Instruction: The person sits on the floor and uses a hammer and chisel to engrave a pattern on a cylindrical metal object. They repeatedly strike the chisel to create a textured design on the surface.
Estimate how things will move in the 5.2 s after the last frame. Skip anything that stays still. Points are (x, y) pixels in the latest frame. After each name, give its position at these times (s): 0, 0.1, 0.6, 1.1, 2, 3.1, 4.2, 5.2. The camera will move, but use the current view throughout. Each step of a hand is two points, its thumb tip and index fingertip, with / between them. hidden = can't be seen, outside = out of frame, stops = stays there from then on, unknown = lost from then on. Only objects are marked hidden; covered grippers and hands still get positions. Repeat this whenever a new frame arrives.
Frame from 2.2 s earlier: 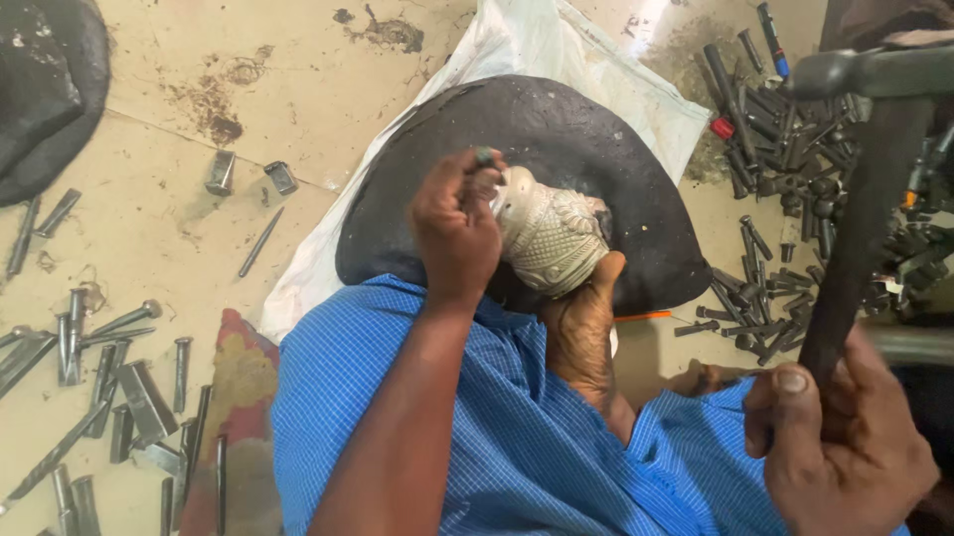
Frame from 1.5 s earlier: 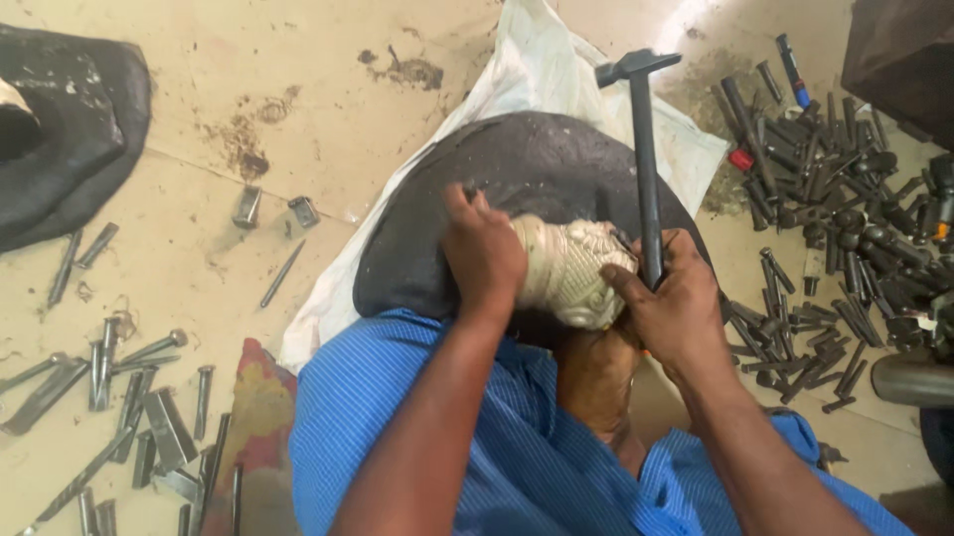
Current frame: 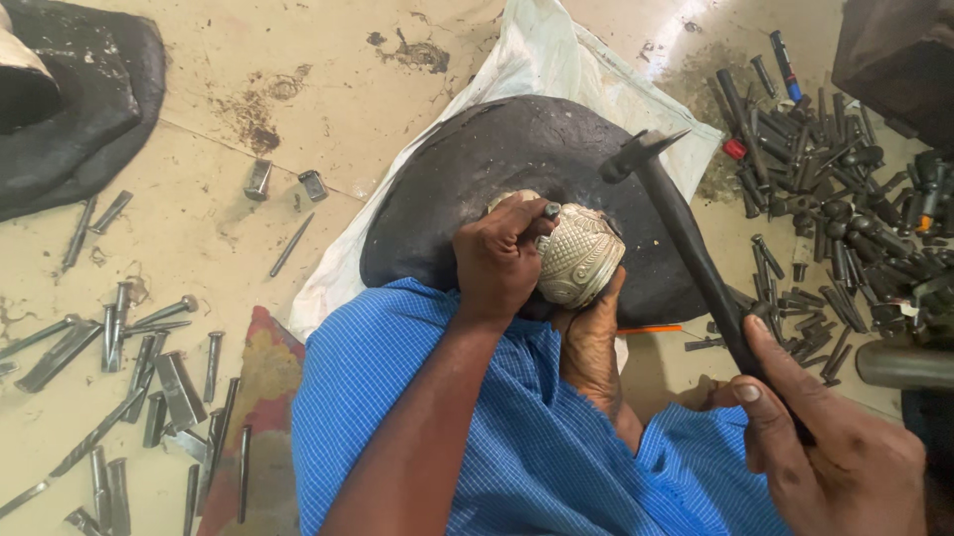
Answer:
black-handled hammer: (698, 261) (711, 253) (663, 284) (770, 257) (894, 231) (769, 252) (658, 286) hidden
left hand: (540, 221)/(548, 203) (545, 215)/(550, 203) (530, 228)/(548, 205) (534, 221)/(550, 196) (527, 206)/(540, 191) (526, 228)/(545, 202) stops
right hand: (748, 391)/(760, 335) (775, 394)/(785, 336) (708, 394)/(716, 336) (801, 400)/(818, 355) (853, 384)/(893, 324) (808, 399)/(825, 339) (723, 388)/(731, 330) (750, 369)/(762, 312)

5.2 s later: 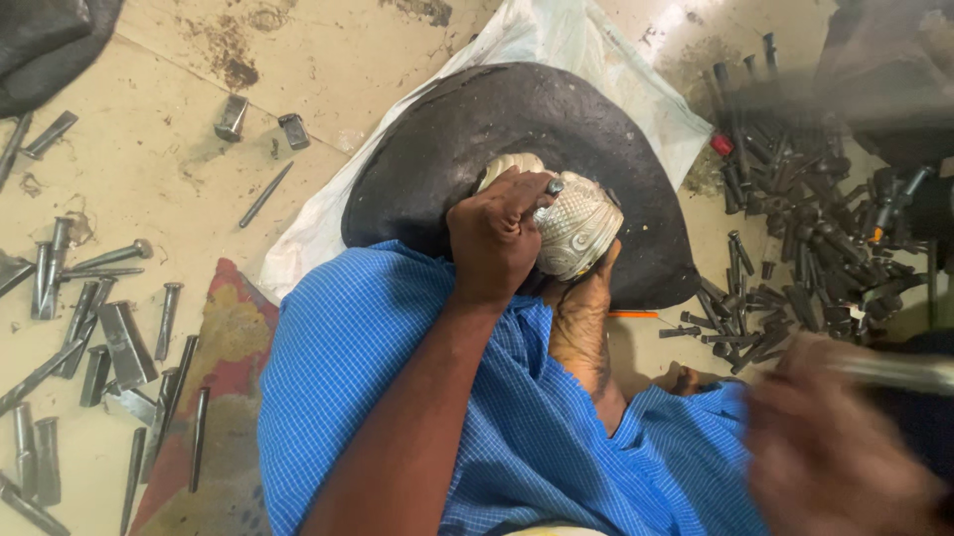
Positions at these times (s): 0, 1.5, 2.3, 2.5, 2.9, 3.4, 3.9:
black-handled hammer: hidden (657, 122) (625, 165) (631, 165) (637, 171) (681, 317) (657, 320)
engraved silver cylindrical vessel: (560, 217) (564, 202) (548, 248) (553, 247) (556, 247) (538, 244) (523, 238)
small steel chisel punch: (552, 191) (500, 108) (465, 136) (465, 134) (472, 134) (448, 137) (365, 201)
left hand: (525, 198)/(549, 172) (507, 114)/(511, 108) (473, 141)/(471, 139) (475, 136)/(478, 139) (480, 137)/(474, 132) (460, 137)/(469, 144) (373, 208)/(378, 205)
right hand: (738, 352)/(754, 297) (617, 211)/(635, 197) (602, 234)/(610, 232) (606, 235)/(615, 232) (621, 230)/(621, 228) (674, 366)/(670, 353) (550, 373)/(573, 320)

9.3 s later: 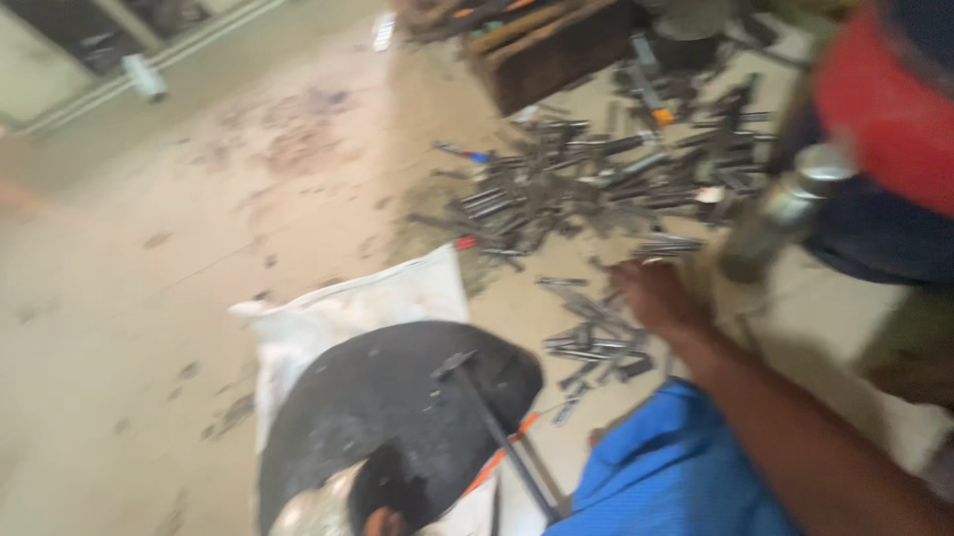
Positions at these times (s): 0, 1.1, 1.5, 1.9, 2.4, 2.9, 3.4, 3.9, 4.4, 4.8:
black-handled hammer: (499, 439) (499, 439) (499, 439) (533, 379) (479, 354) (430, 415) (434, 400) (438, 385) (442, 370) (428, 431)
engraved silver cylindrical vessel: (340, 503) outside outside stops
small steel chisel punch: hidden hidden outside outside (334, 503) (340, 495) (345, 495) (343, 500) (316, 498) (330, 492)
left hand: (405, 499)/(339, 481) (384, 529)/(286, 507) outside outside/(308, 531) (344, 520)/(321, 501) (354, 516)/(324, 493) (357, 517)/(330, 492) (353, 526)/(327, 498) (326, 505)/(310, 492) (336, 506)/(324, 484)
right hand: (618, 276)/(596, 260) (566, 408)/(560, 384) outside/(502, 524) (561, 428)/(555, 363) (563, 412)/(549, 358) (544, 470)/(502, 416) (479, 496)/(430, 431) (488, 491)/(449, 440) (548, 438)/(521, 388) (535, 469)/(509, 419)

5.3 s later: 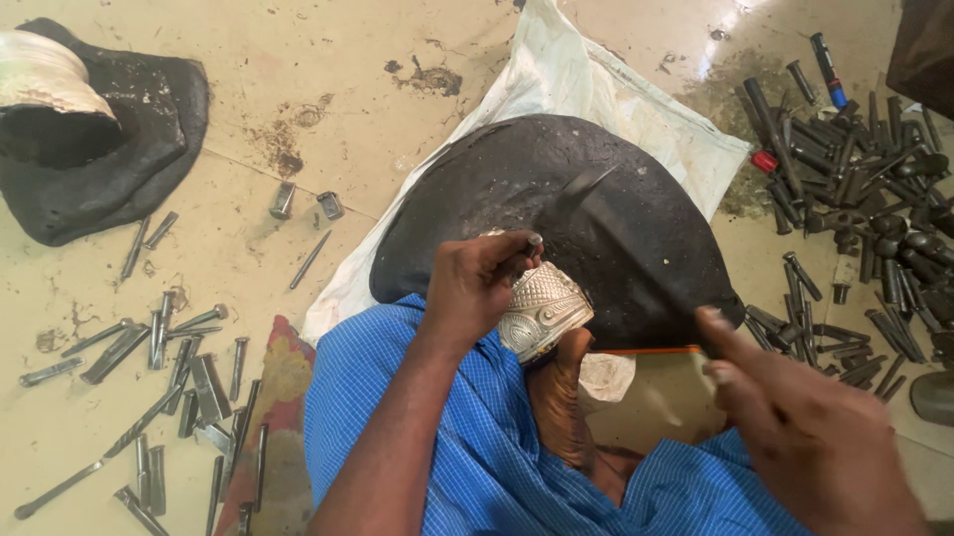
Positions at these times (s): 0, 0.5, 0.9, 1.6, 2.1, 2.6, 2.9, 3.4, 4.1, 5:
black-handled hammer: (656, 275) (716, 272) (765, 269) (669, 305) (652, 317) (705, 300) (626, 318) (707, 316) (720, 283) (755, 297)
small steel chisel punch: (532, 246) (533, 246) (489, 214) (498, 249) (513, 271) (516, 274) (513, 277) (514, 259) (523, 261) (427, 200)
left hand: (525, 262)/(538, 237) (530, 259)/(537, 238) (491, 236)/(513, 215) (494, 260)/(515, 247) (490, 287)/(517, 256) (488, 289)/(513, 259) (490, 291)/(514, 263) (515, 268)/(520, 251) (534, 268)/(526, 250) (449, 214)/(459, 207)
right hand: (734, 378)/(737, 323) (775, 381)/(777, 324) (777, 395)/(793, 343) (720, 406)/(722, 353) (708, 418)/(714, 376) (734, 411)/(733, 378) (688, 410)/(690, 370) (714, 426)/(728, 383) (723, 414)/(738, 369) (701, 397)/(701, 386)

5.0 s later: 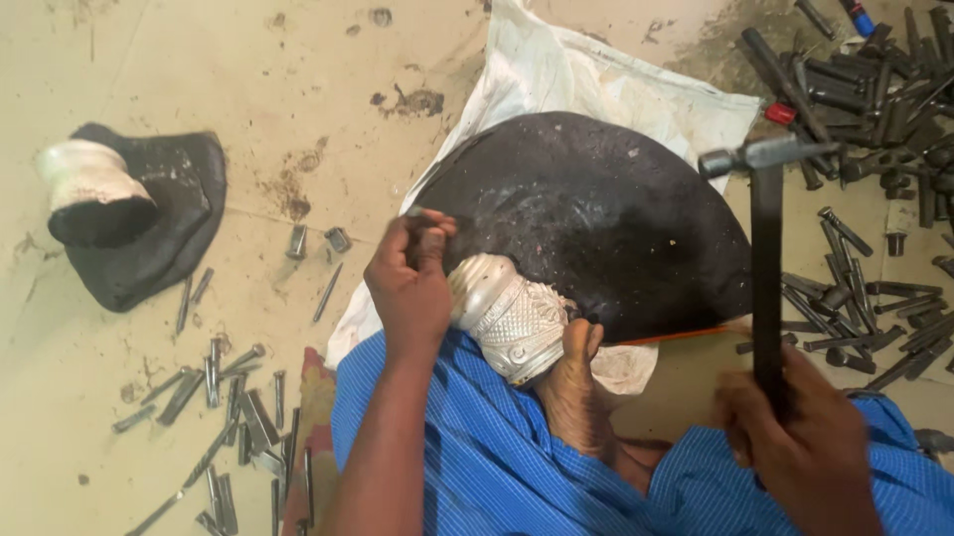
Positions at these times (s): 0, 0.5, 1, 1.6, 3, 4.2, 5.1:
black-handled hammer: (766, 268) (654, 266) (723, 292) (689, 312) (672, 278) (623, 306) (672, 291)
engraved silver cylindrical vessel: (510, 316) (523, 318) (540, 309) stops
small steel chisel punch: (417, 223) (438, 213) (443, 228) (531, 252) (506, 264) (534, 254) (546, 232)
left hand: (441, 233)/(449, 225) (452, 216)/(465, 223) (472, 235)/(474, 227) (534, 260)/(541, 243) (512, 266)/(523, 249) (541, 261)/(541, 244) (549, 248)/(552, 231)
right hand: (732, 379)/(733, 367) (641, 310)/(631, 311) (700, 370)/(687, 347) (718, 417)/(728, 357) (716, 402)/(724, 343) (710, 398)/(709, 343) (715, 390)/(724, 340)

